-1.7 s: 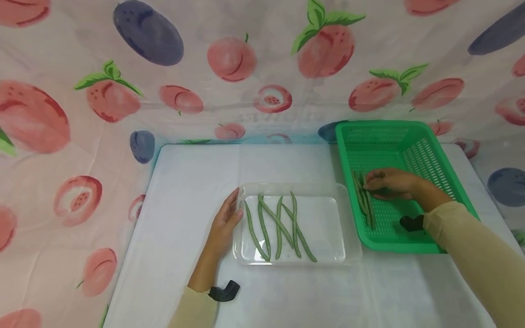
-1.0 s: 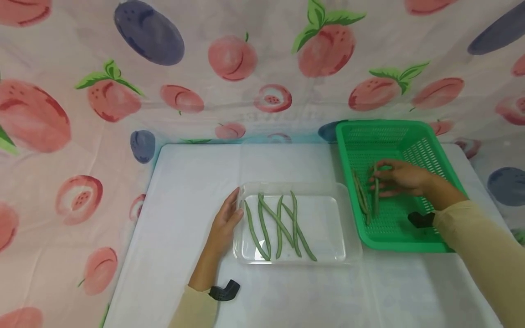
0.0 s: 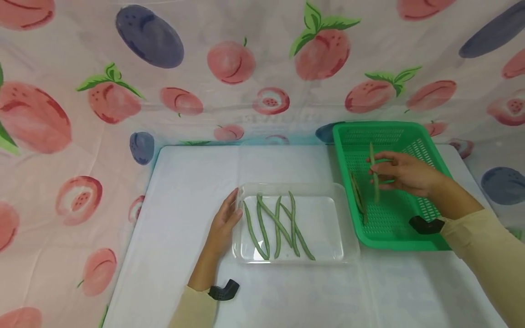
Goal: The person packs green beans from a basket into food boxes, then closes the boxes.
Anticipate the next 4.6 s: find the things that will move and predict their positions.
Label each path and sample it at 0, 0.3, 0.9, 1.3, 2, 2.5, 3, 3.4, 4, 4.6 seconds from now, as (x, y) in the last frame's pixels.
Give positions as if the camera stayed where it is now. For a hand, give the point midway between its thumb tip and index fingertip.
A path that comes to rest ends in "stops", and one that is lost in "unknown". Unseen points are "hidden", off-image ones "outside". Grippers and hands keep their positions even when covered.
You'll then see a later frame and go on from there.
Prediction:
green bean: (375, 173) (371, 174) (361, 179) (351, 185) (333, 191) (323, 199) (312, 205) (310, 208) (306, 209) (293, 233)
right hand: (372, 164) (368, 164) (357, 169) (345, 176) (327, 182) (316, 186) (305, 193) (301, 197) stops

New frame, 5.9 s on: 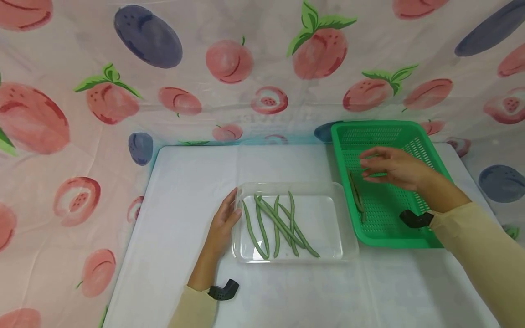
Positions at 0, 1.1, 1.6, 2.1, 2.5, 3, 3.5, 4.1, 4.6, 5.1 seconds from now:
green bean: (359, 198) (360, 199) (360, 200) (360, 201) (361, 197) (368, 188) (367, 183) (357, 178) (348, 176) (335, 186)
right hand: (362, 160) (351, 180) (350, 183) (351, 185) (353, 178) (360, 168) (359, 169) (350, 165) (341, 165) (328, 175)

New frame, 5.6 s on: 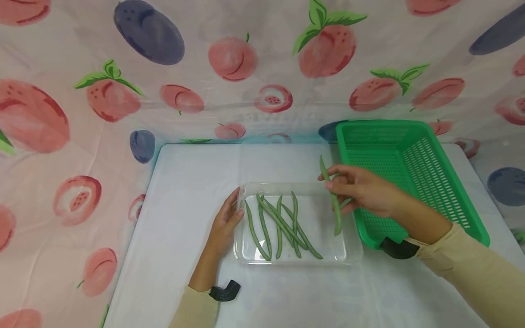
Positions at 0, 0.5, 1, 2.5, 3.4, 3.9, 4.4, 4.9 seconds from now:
green bean: (333, 195) (330, 201) (329, 204) (298, 229) stops
right hand: (324, 181) (320, 187) (318, 190) (312, 202) (350, 165) (359, 167) (353, 176) (351, 181)

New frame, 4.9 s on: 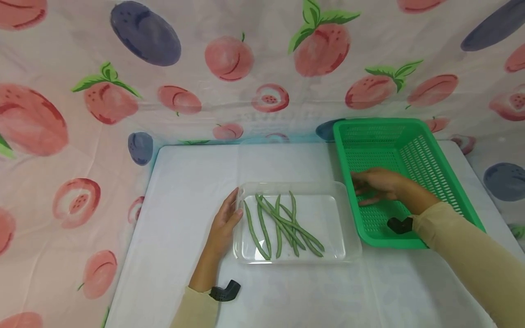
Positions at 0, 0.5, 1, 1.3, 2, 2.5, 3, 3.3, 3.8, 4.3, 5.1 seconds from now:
green bean: hidden hidden (357, 188) (355, 184) (357, 179) (346, 183) (334, 192) (329, 197) (327, 201) (309, 223) (309, 223)
right hand: (349, 179) (351, 180) (349, 172) (350, 173) (355, 171) (344, 177) (333, 185) (329, 190) (327, 194) (326, 197) (332, 194)

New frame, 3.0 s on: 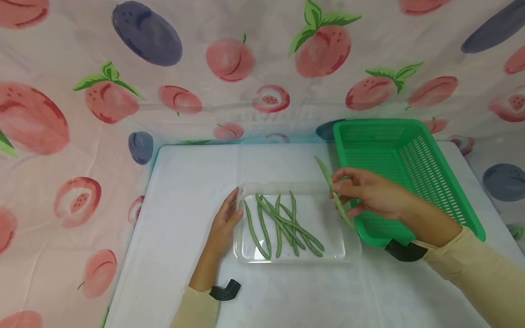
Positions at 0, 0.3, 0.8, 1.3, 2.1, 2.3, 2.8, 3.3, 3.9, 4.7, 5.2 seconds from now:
green bean: (334, 192) (329, 197) (327, 201) (309, 223) stops
green plastic basket: (398, 182) (398, 182) (398, 182) (398, 182) (399, 183) (409, 179) (414, 179) stops
clear plastic food box lid: (288, 162) (288, 162) (288, 162) (288, 162) (288, 162) (288, 162) (288, 162) (288, 162) (286, 162) (283, 149) (290, 157)
left hand: (243, 199) (243, 199) (243, 199) (243, 199) (243, 199) (243, 199) (236, 192) (231, 162) (243, 157) (241, 143) (224, 145)
right hand: (333, 186) (329, 190) (327, 194) (326, 197) (332, 194) (340, 192) (341, 174) (324, 144) (315, 150) (325, 136) (349, 142)

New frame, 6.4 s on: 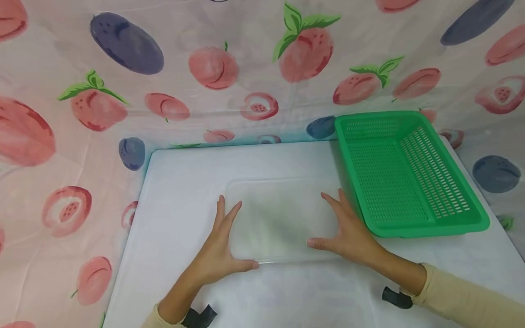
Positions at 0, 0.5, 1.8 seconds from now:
right hand: (316, 216) (313, 220) (295, 228)

